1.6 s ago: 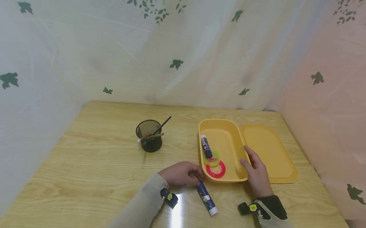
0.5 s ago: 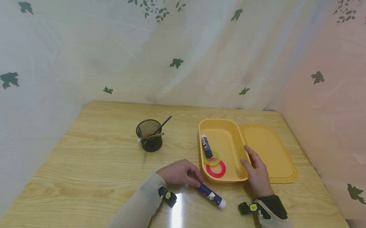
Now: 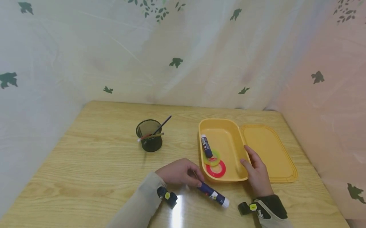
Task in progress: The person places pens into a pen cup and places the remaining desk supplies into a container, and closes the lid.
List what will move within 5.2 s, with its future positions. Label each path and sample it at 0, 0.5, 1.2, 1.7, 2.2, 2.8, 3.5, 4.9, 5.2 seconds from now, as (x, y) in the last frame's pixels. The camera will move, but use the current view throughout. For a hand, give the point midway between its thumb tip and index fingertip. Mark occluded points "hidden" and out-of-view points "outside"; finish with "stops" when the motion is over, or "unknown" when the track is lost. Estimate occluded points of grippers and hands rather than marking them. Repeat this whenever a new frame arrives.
dark blue glue stick with white end: (214, 194) (216, 188) (217, 170) (218, 162) (221, 163) (225, 175) stops
left hand: (202, 184) (203, 179) (204, 166) (206, 162) (208, 161) (207, 159) (202, 150) stops
right hand: (243, 151) (243, 151) (243, 150) (243, 150) (244, 150) (244, 150) (244, 150) (252, 149) (262, 150)

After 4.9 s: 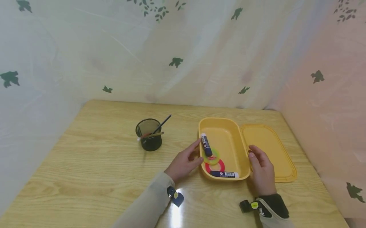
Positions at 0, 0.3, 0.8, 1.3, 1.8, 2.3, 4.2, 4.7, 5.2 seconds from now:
right hand: (251, 149) (261, 149) (274, 151) (286, 155) (293, 157) (297, 161) unknown

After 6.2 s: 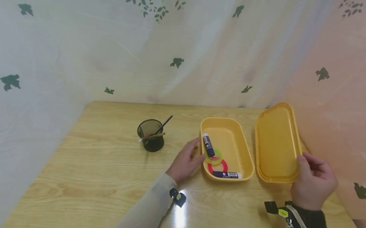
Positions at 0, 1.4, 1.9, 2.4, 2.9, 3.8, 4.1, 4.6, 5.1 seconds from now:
yellow plastic lid: (278, 144) (240, 146) (238, 154) (240, 154) (235, 149) (225, 146) (225, 146) (227, 149) (227, 150)
left hand: (204, 145) (240, 152) (233, 158) (228, 160) (215, 145) (203, 143) stops
right hand: (301, 154) (239, 167) (246, 161) (262, 156) (258, 155) (249, 153) (248, 153) (249, 156) (249, 157)

